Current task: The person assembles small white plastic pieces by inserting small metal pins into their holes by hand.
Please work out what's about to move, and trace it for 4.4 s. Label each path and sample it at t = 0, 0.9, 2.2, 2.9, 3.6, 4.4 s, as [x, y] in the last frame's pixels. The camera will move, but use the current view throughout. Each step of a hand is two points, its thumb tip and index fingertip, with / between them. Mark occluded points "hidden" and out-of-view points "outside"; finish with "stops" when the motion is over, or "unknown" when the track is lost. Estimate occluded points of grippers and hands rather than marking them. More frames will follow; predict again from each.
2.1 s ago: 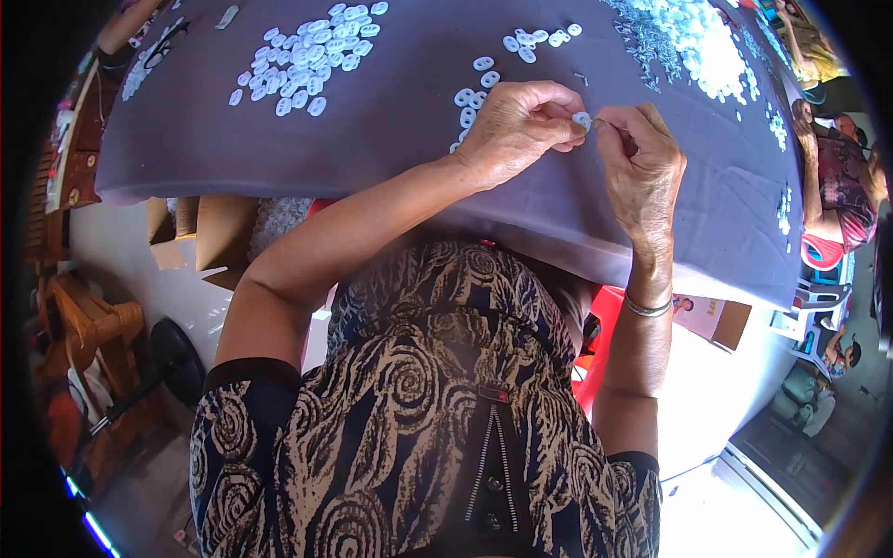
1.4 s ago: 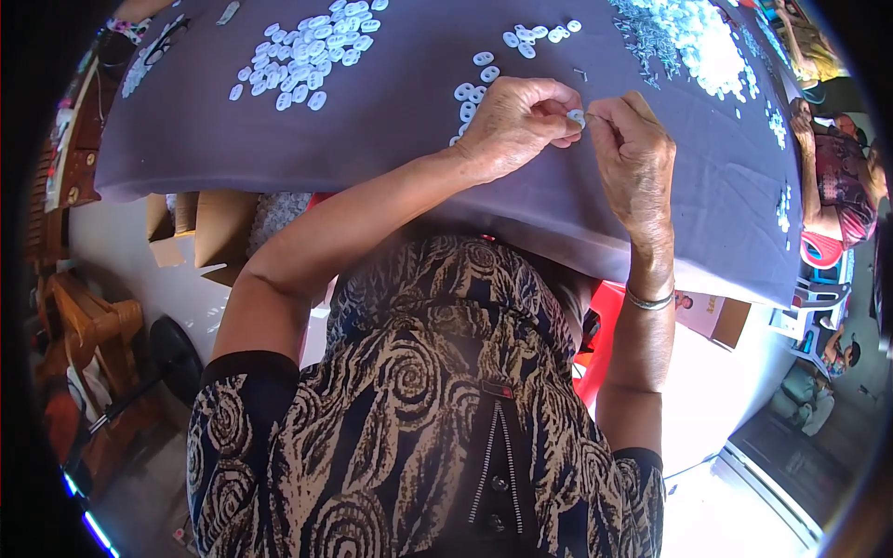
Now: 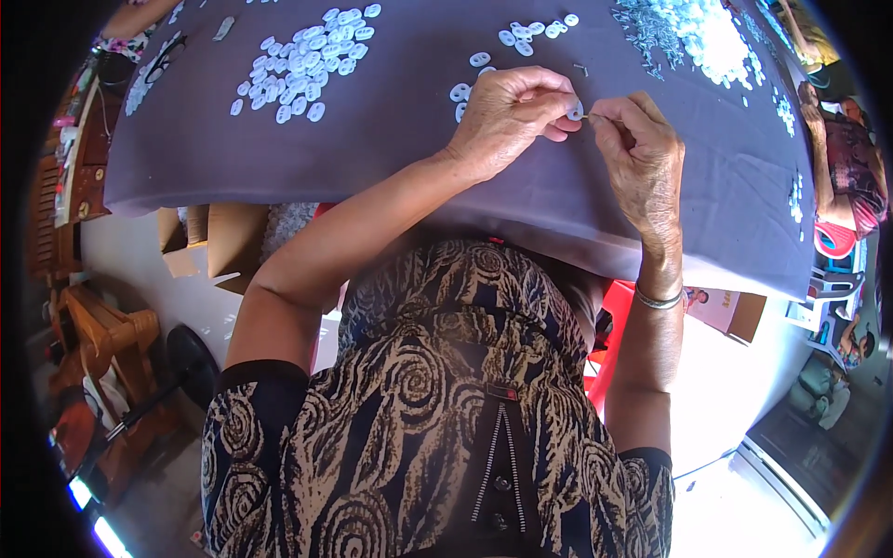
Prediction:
white oval plastic piece: [575, 110] [577, 110] [574, 108] [584, 90] [602, 130] [607, 135]
left hand: [573, 99]/[576, 95] [575, 109]/[580, 101] [574, 106]/[578, 99] [580, 92]/[581, 74] [592, 115]/[599, 100] [596, 124]/[604, 105]
right hand: [600, 119]/[600, 114] [603, 117]/[601, 114] [599, 111]/[598, 108] [616, 119]/[627, 85] [599, 145]/[604, 113] [599, 149]/[597, 118]

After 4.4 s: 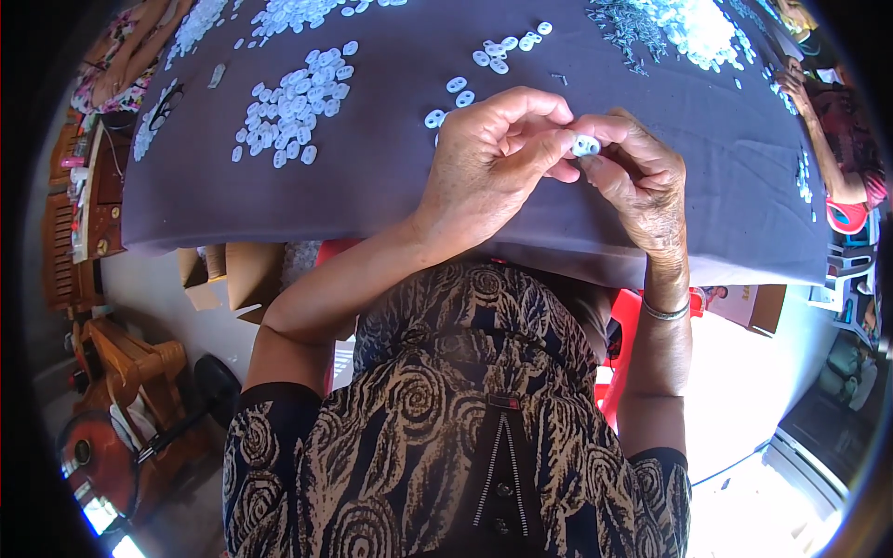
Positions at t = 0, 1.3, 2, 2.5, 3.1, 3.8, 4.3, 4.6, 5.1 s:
white oval plastic piece: [585, 145] [572, 129] [576, 138] [572, 132] [566, 129] [566, 153] [571, 116] hidden hidden
left hand: [569, 137]/[576, 115] [564, 130]/[567, 110] [556, 124]/[577, 116] [561, 129]/[567, 113] [552, 123]/[558, 106] [557, 132]/[560, 123] [465, 81]/[464, 74] [484, 84]/[480, 78] [482, 88]/[476, 84]
right hand: [581, 160]/[573, 129] [570, 144]/[565, 121] [578, 148]/[569, 126] [579, 133]/[571, 131] [593, 125]/[568, 131] [570, 145]/[570, 157] [571, 112]/[579, 118] outside [555, 5]/[570, 13]

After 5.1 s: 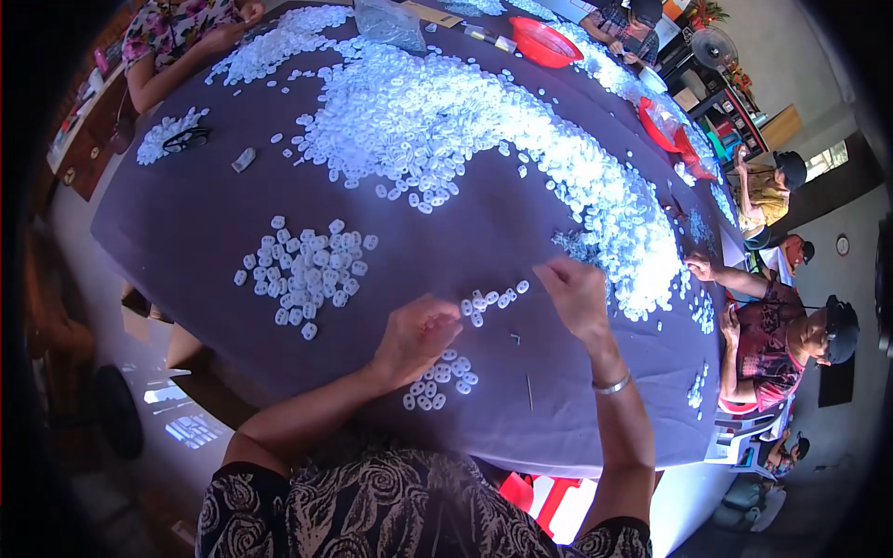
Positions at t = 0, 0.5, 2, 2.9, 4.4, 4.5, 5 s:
small white plastic insert: hidden hidden [478, 316] [460, 298] hidden hidden hidden
small white plastic insert: hidden hidden hidden [480, 289] [489, 290] [488, 295] [474, 311]
left hand: [459, 326]/[455, 320] [454, 301]/[456, 293] [471, 323]/[480, 307] [445, 299]/[453, 291] [456, 298]/[465, 292] [463, 308]/[470, 296] [469, 315]/[474, 294]
right hand: [541, 267]/[548, 273] [597, 329]/[587, 354] [486, 319]/[482, 314] [499, 297]/[498, 287] [484, 301]/[488, 296] [488, 299]/[489, 293] [485, 308]/[481, 303]

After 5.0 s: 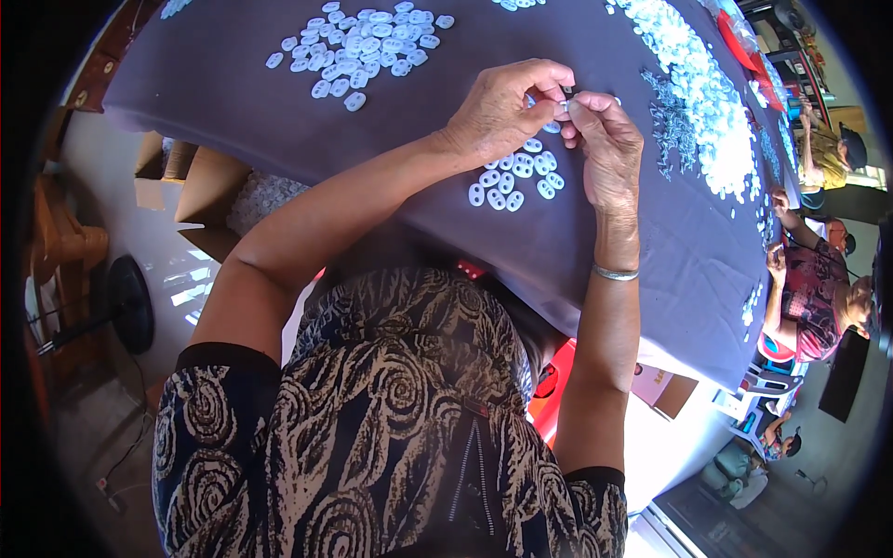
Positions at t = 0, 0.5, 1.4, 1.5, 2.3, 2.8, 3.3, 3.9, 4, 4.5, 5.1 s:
right hand: [578, 106]/[572, 101] [577, 106]/[565, 102] [573, 110]/[563, 106] [569, 108]/[558, 107] [633, 156]/[638, 153] [643, 145]/[639, 139] [620, 123]/[621, 120] [637, 141]/[635, 132] [641, 145]/[640, 136] [618, 152]/[621, 152] [641, 138]/[638, 136]

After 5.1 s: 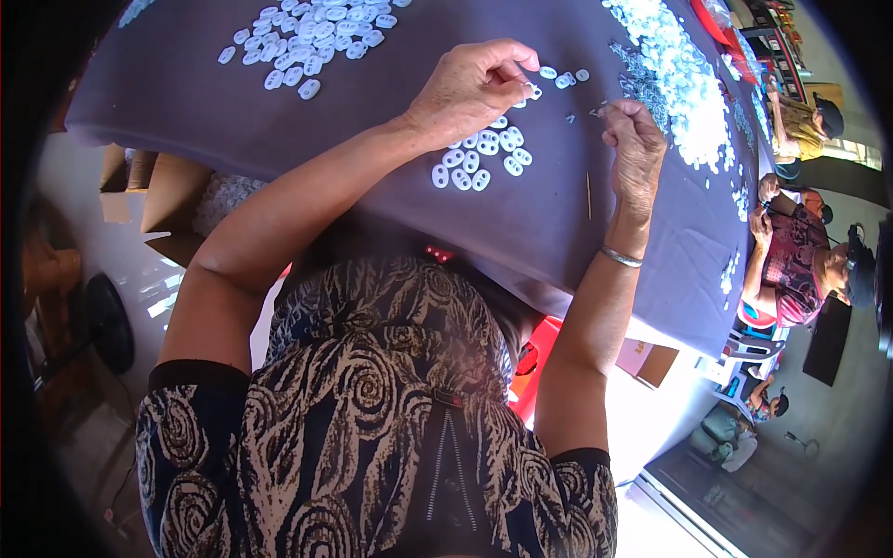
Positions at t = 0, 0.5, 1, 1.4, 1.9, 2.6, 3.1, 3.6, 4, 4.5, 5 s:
small white plastic insert: [534, 92] [535, 92] [546, 110] [543, 113] [537, 112] [520, 58] [510, 47] [526, 74] [535, 104] stops
white oval two-hole plastic shell: [518, 101] [518, 101] [518, 101] [518, 101] [518, 101] [518, 101] [518, 101] [550, 86] [553, 87] [549, 90] [543, 90]
small metal pin: [596, 112] [592, 108] [550, 100] [544, 104] [536, 81] [524, 49] [514, 39] [527, 67] [541, 97] [539, 99] hidden
left hand: [529, 90]/[535, 73] [532, 91]/[538, 72] [542, 109]/[555, 80] [537, 110]/[550, 82] [527, 108]/[534, 76] [515, 57]/[513, 31] [504, 44]/[500, 20] [518, 72]/[514, 46] [529, 101]/[535, 74] stops
right hand: [612, 110]/[609, 108] [601, 108]/[599, 98] [561, 93]/[553, 90] [551, 100]/[545, 99] [540, 96]/[546, 102] [583, 75]/[578, 79] [535, 97]/[537, 85] [549, 91]/[550, 88] [561, 84]/[556, 75] [557, 87]/[551, 79] [550, 89]/[547, 83]

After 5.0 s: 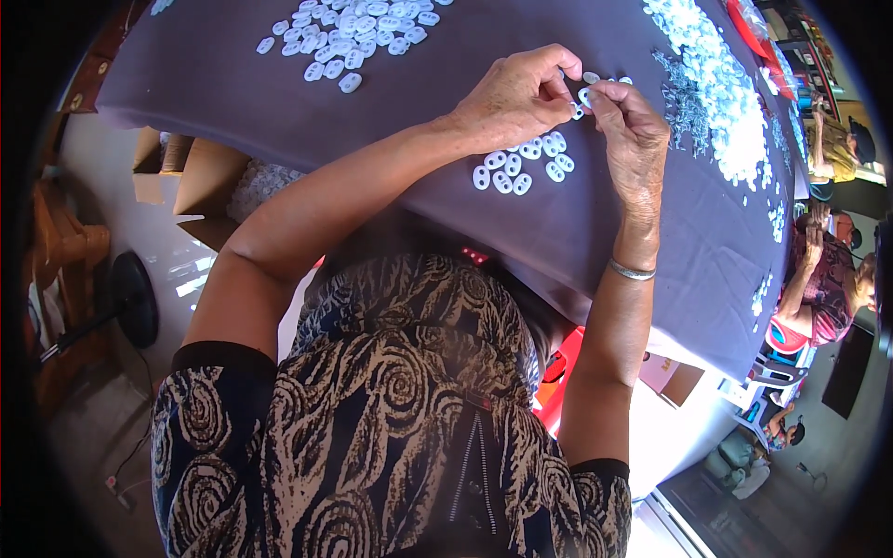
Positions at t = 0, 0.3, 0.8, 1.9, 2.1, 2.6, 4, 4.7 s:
white oval two-hole plastic shell: [586, 96] [580, 100] [585, 100] [577, 112] [578, 111] hidden hidden hidden
left hand: [571, 107]/[578, 78] [571, 108]/[577, 79] [571, 106]/[577, 81] [573, 109]/[591, 86] [577, 105]/[592, 89] [590, 93]/[600, 104] [536, 48]/[530, 42] outside/[518, 29]
right hand: [592, 95]/[590, 89] [588, 95]/[587, 90] [573, 113]/[586, 94] [550, 116]/[577, 107] [549, 111]/[573, 107] [536, 109]/[539, 102] [589, 96]/[590, 92] [597, 62]/[597, 47]

